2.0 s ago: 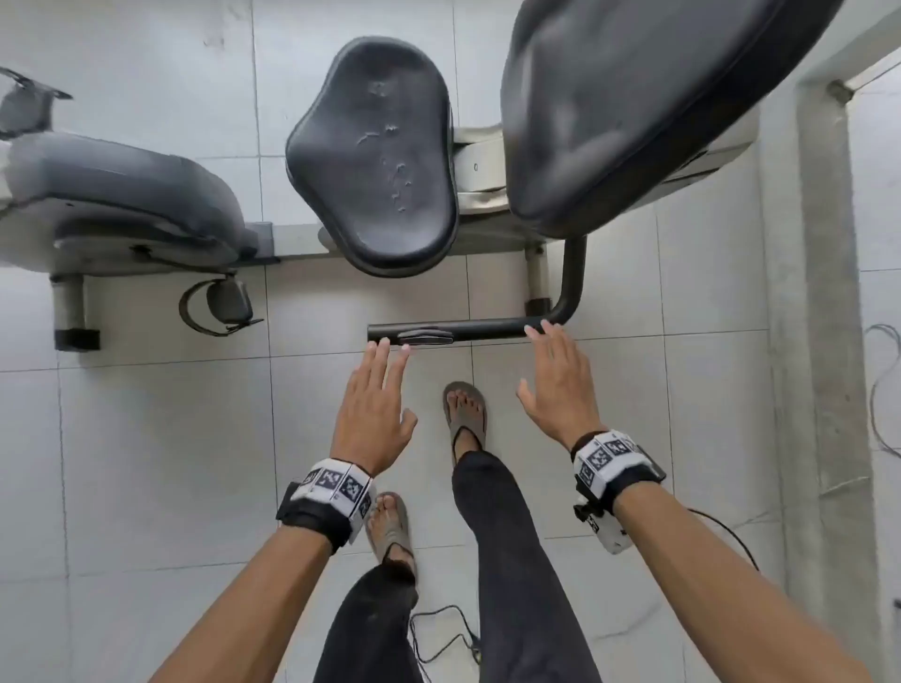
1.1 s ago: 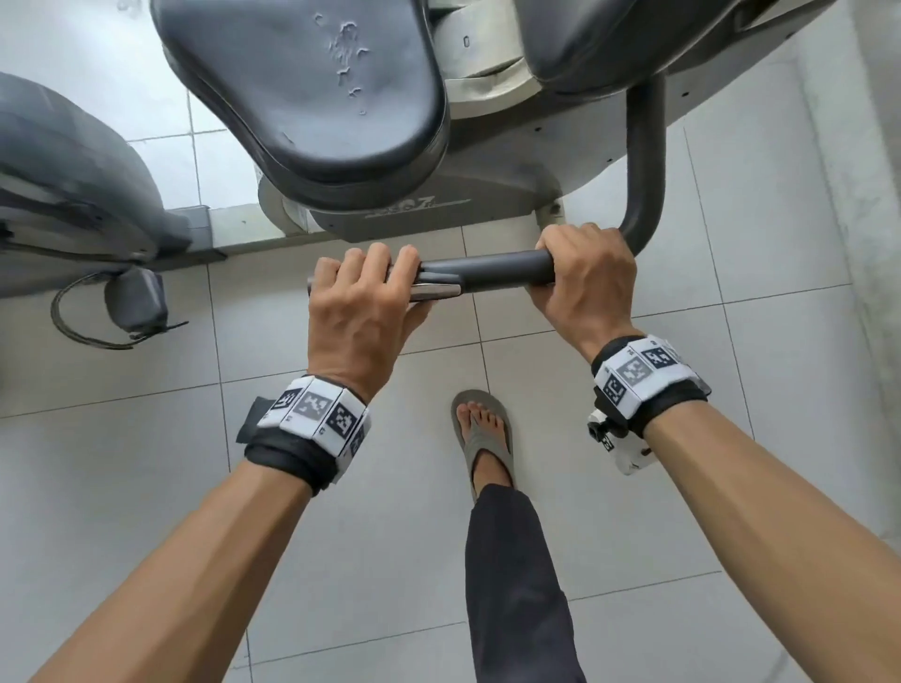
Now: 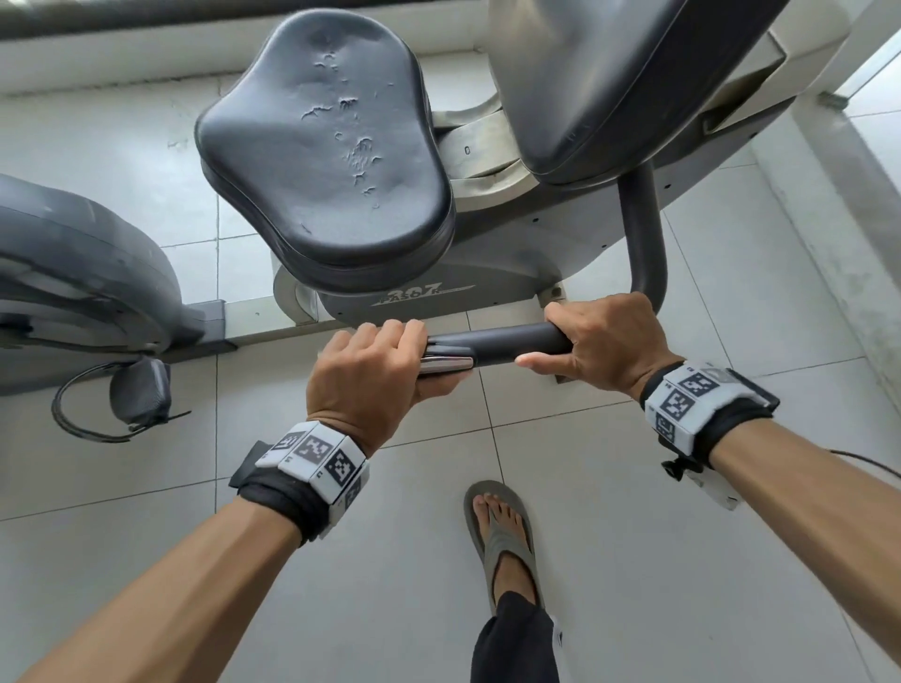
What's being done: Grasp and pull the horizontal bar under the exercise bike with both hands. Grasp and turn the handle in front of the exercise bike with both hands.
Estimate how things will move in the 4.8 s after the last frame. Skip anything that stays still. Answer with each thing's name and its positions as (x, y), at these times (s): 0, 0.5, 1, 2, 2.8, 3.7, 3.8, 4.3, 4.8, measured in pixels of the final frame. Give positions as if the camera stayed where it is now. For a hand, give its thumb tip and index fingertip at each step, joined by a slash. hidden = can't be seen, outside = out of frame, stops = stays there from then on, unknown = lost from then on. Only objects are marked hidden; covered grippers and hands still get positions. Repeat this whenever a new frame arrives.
grey recumbent exercise bike: (296, 246) (315, 174) (310, 142) (316, 122) (316, 122) (311, 120) (313, 120) (303, 123) (291, 99)
left hand: (463, 356)/(400, 354) (497, 215)/(441, 223) (476, 177)/(455, 153) unknown
right hand: (522, 352)/(572, 334) (539, 208)/(579, 200) (544, 137)/(563, 135) unknown

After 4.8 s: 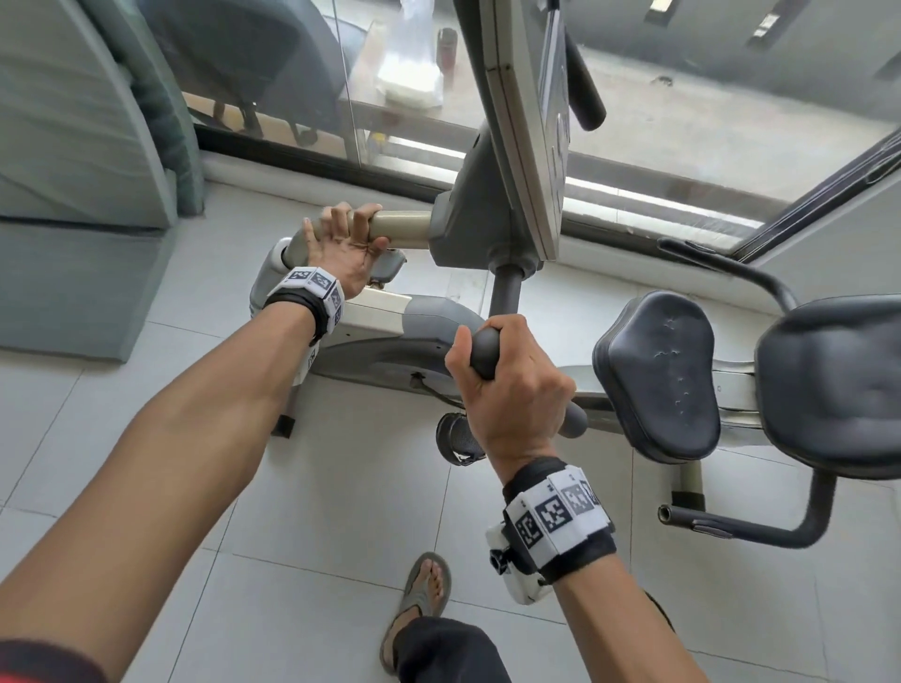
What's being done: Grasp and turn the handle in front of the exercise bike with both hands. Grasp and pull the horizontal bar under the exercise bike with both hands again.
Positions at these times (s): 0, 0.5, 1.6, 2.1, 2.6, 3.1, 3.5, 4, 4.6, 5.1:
grey recumbent exercise bike: (598, 380) (593, 373) (575, 380) (575, 380) (581, 387) (587, 383) (601, 363) (613, 342) (619, 338) (626, 326)
left hand: (380, 238)/(373, 209) (381, 251)/(372, 212) outside (732, 547)/(724, 506) (703, 519)/(691, 494) (701, 516)/(691, 494) (722, 476)/(711, 457) (736, 433)/(727, 418) (740, 412)/(730, 397) (760, 481)/(739, 462)
right hand: (471, 325)/(487, 346) (448, 283)/(472, 303) outside (792, 552)/(799, 516) (753, 526)/(758, 514) (741, 520)/(748, 510) (758, 480)/(761, 468) (769, 437)/(772, 426) (771, 412)/(775, 402) (832, 478)/(823, 445)

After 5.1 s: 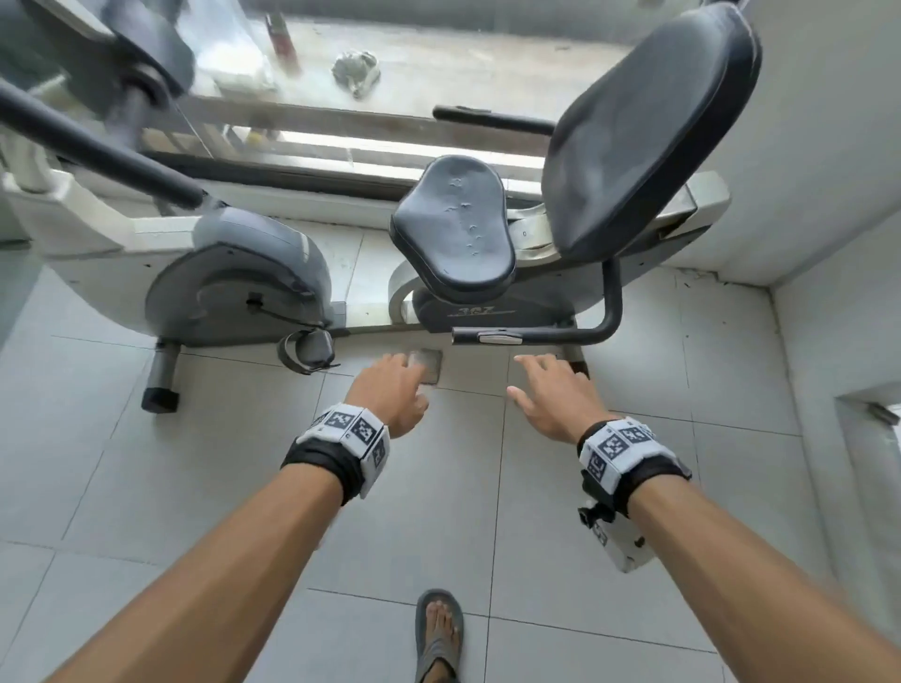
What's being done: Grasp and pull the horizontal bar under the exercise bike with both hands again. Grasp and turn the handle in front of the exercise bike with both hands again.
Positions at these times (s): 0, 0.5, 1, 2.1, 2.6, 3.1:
grey recumbent exercise bike: (408, 289) (408, 289) (408, 289) (397, 248) (395, 245) (383, 224)
left hand: (422, 391)/(419, 377) outside outside (93, 130)/(79, 107) (97, 115)/(78, 89) (101, 59)/(93, 37)
right hand: (512, 383)/(521, 353) outside outside outside/(27, 87) outside/(21, 65) outside/(22, 4)

